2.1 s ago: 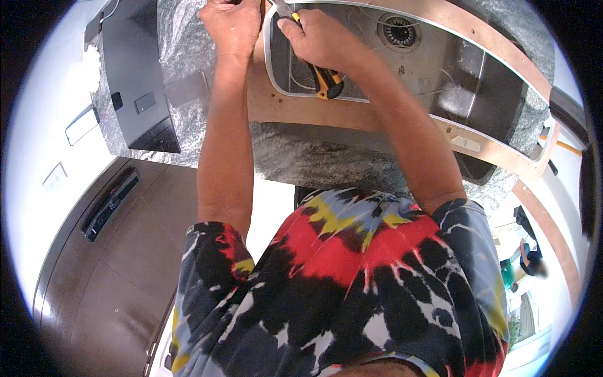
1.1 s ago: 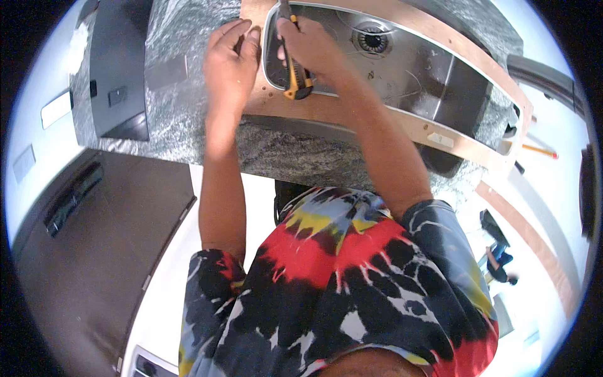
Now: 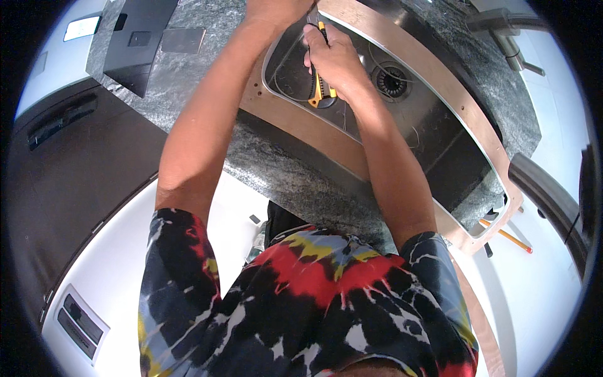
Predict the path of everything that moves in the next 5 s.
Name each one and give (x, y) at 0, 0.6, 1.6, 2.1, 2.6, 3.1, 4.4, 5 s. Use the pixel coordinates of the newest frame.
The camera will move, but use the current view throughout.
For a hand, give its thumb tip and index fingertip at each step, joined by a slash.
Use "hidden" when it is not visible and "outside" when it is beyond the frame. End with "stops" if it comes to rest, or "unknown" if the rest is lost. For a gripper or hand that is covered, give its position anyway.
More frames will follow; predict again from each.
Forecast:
yellow and black utility knife: (320, 58) (346, 72) (325, 67) (367, 59) (340, 66) (334, 66) (325, 60) (318, 62)
white edge banding strip: hidden (300, 12) (294, 13) (300, 7) (300, 7) (300, 9) (292, 11) (284, 21)
left hand: outside outside outside outside outside/(264, 12) outside/(283, 6) outside/(277, 10) outside/(274, 11)
right hand: (306, 29)/(307, 47) (330, 36)/(333, 48) (307, 35)/(314, 51) (352, 24)/(352, 41) (326, 43)/(329, 58) (319, 39)/(324, 60) (302, 29)/(310, 50) (302, 26)/(302, 45)

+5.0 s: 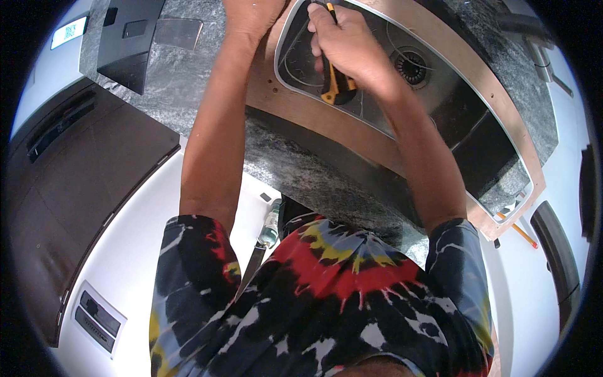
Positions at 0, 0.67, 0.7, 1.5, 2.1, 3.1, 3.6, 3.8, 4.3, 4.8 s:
yellow and black utility knife: (333, 49) (352, 47) (348, 47) (359, 55) (349, 60) (340, 74) (335, 85) (330, 80) (340, 79) (355, 67)
white edge banding strip: (294, 6) outside outside outside (285, 5) (306, 16) (305, 20) (300, 17) (301, 20) (305, 17)
left hand: outside outside outside outside/(237, 4) outside outside/(293, 10) outside/(288, 9) outside/(285, 6) outside/(288, 12) outside/(289, 7)
right hand: (313, 8)/(314, 29) (315, 12)/(325, 37) (318, 13)/(328, 37) (349, 22)/(339, 40) (335, 32)/(333, 50) (319, 37)/(323, 63) (321, 52)/(326, 70) (313, 49)/(320, 69) (314, 44)/(323, 64) (322, 41)/(336, 61)

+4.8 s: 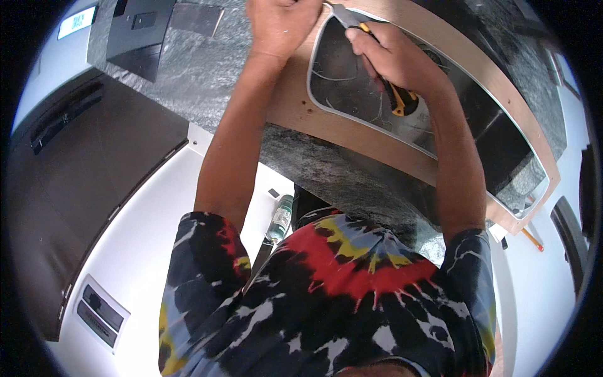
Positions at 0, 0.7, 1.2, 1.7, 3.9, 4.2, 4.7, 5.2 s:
yellow and black utility knife: (379, 62) (359, 69) (346, 64) (340, 66) (342, 70) (336, 68) (371, 70) (355, 72)
white edge banding strip: (329, 9) (327, 20) (318, 4) (319, 11) (308, 17) (312, 21) (313, 7) (310, 11)
left hand: outside outside (281, 3)/(236, 17) outside/(303, 10) outside/(257, 8) outside/(292, 11) outside/(300, 0) outside/(292, 2)
right hand: (347, 34)/(359, 56) (330, 29)/(338, 53) (326, 29)/(328, 54) (325, 28)/(323, 51) (316, 39)/(328, 62) (315, 29)/(318, 51) (344, 29)/(346, 56) (327, 37)/(337, 60)

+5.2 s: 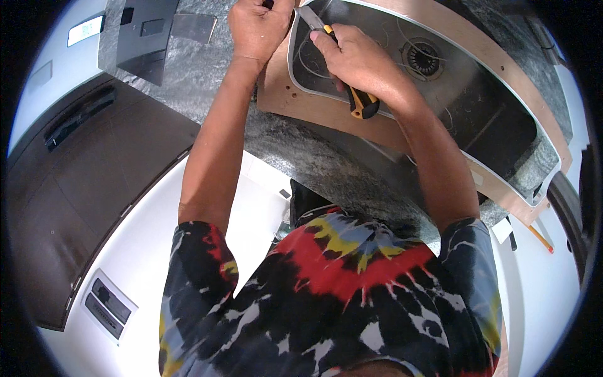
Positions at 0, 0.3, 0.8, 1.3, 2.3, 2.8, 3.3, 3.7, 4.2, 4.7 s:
yellow and black utility knife: (343, 66) (343, 61) (430, 107) (450, 183) (329, 110) (348, 117) (418, 37) (424, 23) stops
plywood frame with rounded opening: (379, 130) (383, 126) (399, 122) (383, 146) (338, 82) (340, 81) (331, 67) (335, 58) (344, 49) (344, 49)
white edge banding strip: (296, 11) (294, 13) outside outside (516, 12) hidden hidden hidden (483, 12) (477, 8)
left hand: outside/(279, 5) outside/(280, 8) outside/(280, 1) outside (312, 8)/outside outside (490, 14)/outside (487, 11)/(489, 2) (495, 14)/(487, 1) outside
right hand: (312, 35)/(326, 56) (308, 31)/(323, 57) (424, 118)/(439, 101) (432, 201)/(458, 181) (308, 111)/(333, 124) (328, 100)/(347, 117) (454, 30)/(430, 26) (456, 15)/(433, 13) stops

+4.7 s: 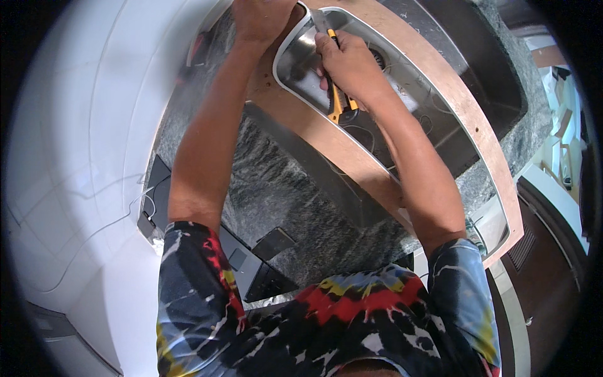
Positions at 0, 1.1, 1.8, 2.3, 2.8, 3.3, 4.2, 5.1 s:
yellow and black utility knife: (334, 70) (333, 67) (321, 63) (330, 62) (337, 76) (332, 67) (328, 65) (337, 74)
white edge banding strip: (306, 13) (301, 23) outside (300, 14) (303, 21) (299, 22) (294, 26) (295, 29)
left hand: outside outside (301, 1)/(283, 6) outside/(278, 9) (288, 2)/(275, 12) (292, 2)/(281, 8) (294, 8)/(282, 15) (286, 6)/(277, 15)
right hand: (315, 36)/(319, 56) (306, 28)/(312, 50) (302, 31)/(307, 53) (311, 29)/(315, 50) (312, 42)/(320, 65) (303, 35)/(316, 61) (301, 35)/(310, 57) (304, 41)/(318, 64)

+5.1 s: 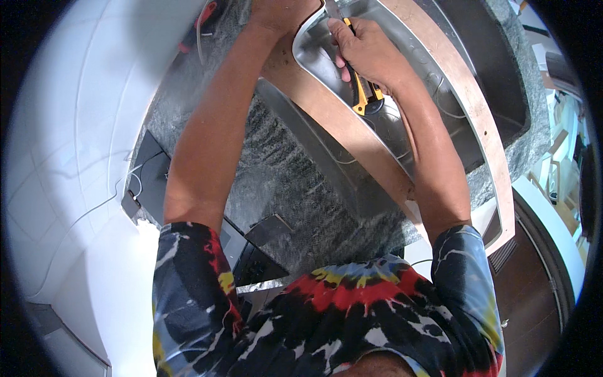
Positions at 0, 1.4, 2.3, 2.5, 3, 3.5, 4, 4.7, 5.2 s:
yellow and black utility knife: (356, 60) (357, 63) (344, 58) (349, 54) (354, 59) (358, 69) (351, 58) (355, 60) (348, 65)
white edge banding strip: (320, 8) (314, 10) (309, 11) (315, 2) (312, 9) (311, 16) (308, 16) (309, 15) (297, 20)
left hand: outside outside (293, 4)/(266, 7) (284, 5)/(262, 9) outside outside outside outside/(255, 7) outside/(282, 6)
right hand: (328, 22)/(336, 47) (332, 29)/(340, 54) (312, 26)/(323, 50) (320, 19)/(329, 44) (327, 23)/(336, 53) (328, 36)/(339, 61) (315, 27)/(326, 51) (324, 28)/(334, 51) (317, 32)/(329, 52)

